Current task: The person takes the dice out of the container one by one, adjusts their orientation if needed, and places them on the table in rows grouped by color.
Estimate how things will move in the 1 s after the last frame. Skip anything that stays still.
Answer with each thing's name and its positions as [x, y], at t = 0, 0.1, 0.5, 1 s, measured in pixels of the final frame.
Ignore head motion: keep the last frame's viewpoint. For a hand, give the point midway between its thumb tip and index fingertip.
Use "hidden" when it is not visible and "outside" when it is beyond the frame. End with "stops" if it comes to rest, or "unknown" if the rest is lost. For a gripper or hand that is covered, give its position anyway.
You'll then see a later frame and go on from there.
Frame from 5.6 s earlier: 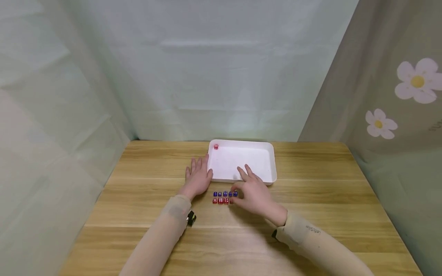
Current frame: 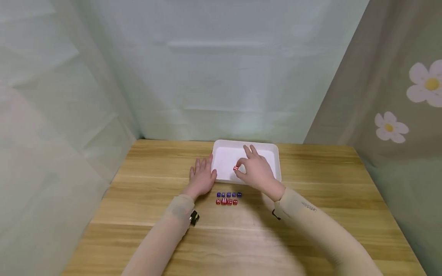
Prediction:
red die with white pips: [236, 168] [238, 172] [241, 189] [241, 201]
right hand: [230, 170] [232, 174] [236, 191] [235, 203]

